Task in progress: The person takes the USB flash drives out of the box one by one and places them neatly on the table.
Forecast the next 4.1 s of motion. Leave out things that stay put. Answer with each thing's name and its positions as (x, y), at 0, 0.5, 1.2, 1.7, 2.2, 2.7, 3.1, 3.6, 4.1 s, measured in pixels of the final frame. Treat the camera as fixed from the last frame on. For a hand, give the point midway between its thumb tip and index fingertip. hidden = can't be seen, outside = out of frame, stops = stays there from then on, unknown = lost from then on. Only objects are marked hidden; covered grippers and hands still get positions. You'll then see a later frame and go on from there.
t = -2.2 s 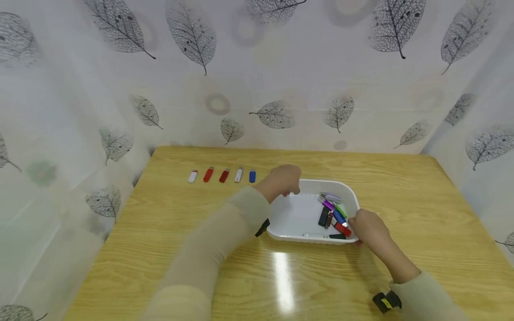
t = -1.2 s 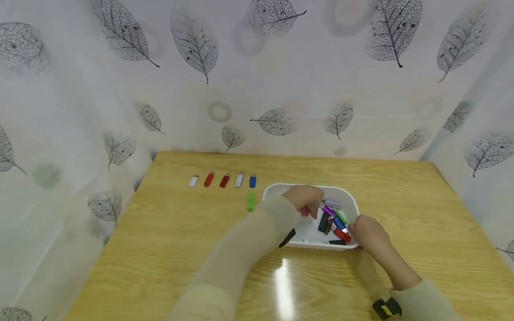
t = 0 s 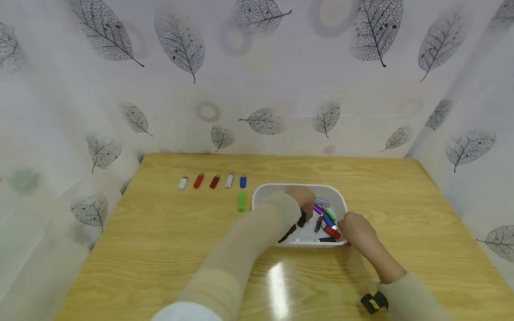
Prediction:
black USB flash drive: (302, 219) (298, 214) (286, 202) (265, 192) (234, 193) (223, 201) stops
left hand: (305, 217) (304, 211) (292, 197) (270, 188) (239, 188) (225, 196) (224, 198) (227, 197) (228, 192)

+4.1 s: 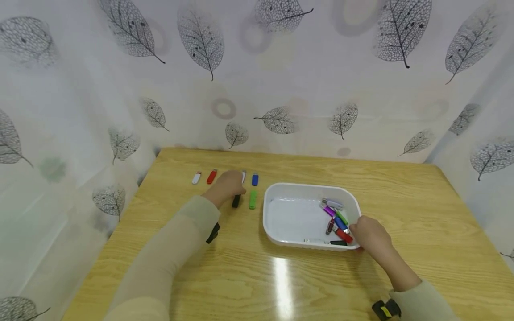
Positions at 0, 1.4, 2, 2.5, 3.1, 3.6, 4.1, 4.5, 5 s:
purple USB flash drive: (328, 210) (328, 210) (328, 210) (331, 212) (324, 213) (320, 213) (318, 217) (316, 215) hidden
left hand: (241, 190) (313, 190) (332, 204) (332, 207) (327, 211) (322, 212) (324, 217) (321, 214) (318, 213)

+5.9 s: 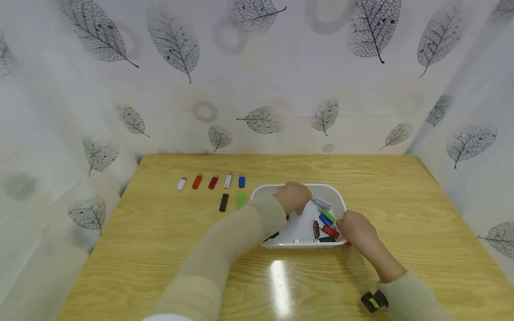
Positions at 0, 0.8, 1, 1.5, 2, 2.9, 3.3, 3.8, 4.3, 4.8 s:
purple USB flash drive: hidden (284, 211) (283, 211) (278, 206) (259, 189) (205, 196) (206, 198) (206, 202) stops
left hand: (298, 208) (287, 209) (286, 208) (285, 206) (255, 196) (203, 202) (204, 204) (207, 204) (207, 199) (223, 189)

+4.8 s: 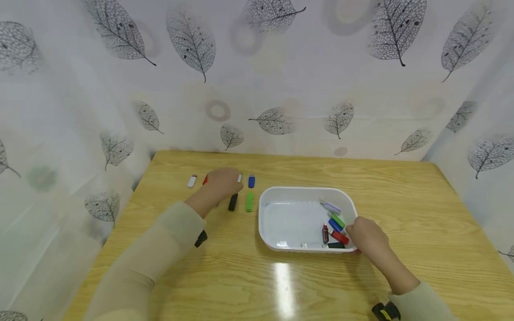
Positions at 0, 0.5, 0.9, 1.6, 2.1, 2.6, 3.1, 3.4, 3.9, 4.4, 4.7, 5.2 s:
red USB flash drive: (340, 237) (340, 237) (340, 237) (340, 237) (340, 237) (340, 237) (340, 237) (340, 237) (336, 233) (313, 231) (307, 227) (304, 225)
dark red and black USB flash drive: (325, 234) (325, 234) (325, 234) (325, 234) (325, 234) (316, 226) (307, 219) (302, 215) hidden hidden hidden hidden
black USB flash drive with silver plug: (336, 245) (336, 245) (336, 245) (336, 245) (336, 245) (330, 242) (323, 237) (310, 222) (304, 216) stops
left hand: (234, 189) (272, 197) (296, 216) (316, 246) (321, 229) (344, 246) (337, 236) (324, 221) (335, 233) (318, 230) (315, 227) (310, 225)

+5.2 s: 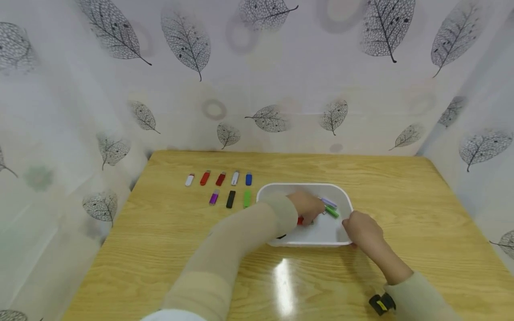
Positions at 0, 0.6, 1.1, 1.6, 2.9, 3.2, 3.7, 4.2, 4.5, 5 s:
red USB flash drive: (300, 220) (298, 210) (288, 191) (255, 180) (193, 197) stops
left hand: (307, 220) (308, 209) (284, 196) (252, 184) (194, 196) (197, 196) (196, 192) (217, 185) (231, 186) (263, 185)

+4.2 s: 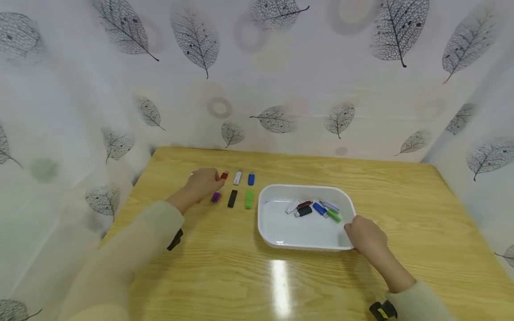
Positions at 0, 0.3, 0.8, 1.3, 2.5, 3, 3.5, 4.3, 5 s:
dark red and black USB flash drive: (304, 204) (304, 204) (304, 204) (304, 204) (305, 213) (303, 214) (303, 214) (286, 201) (253, 186)
black USB flash drive with silver plug: (304, 211) (304, 211) (304, 211) (304, 211) (306, 218) (305, 224) stops
left hand: (220, 184) (234, 186) (266, 186) (293, 192) (305, 213) (303, 214) (303, 215) (286, 201) (252, 188)

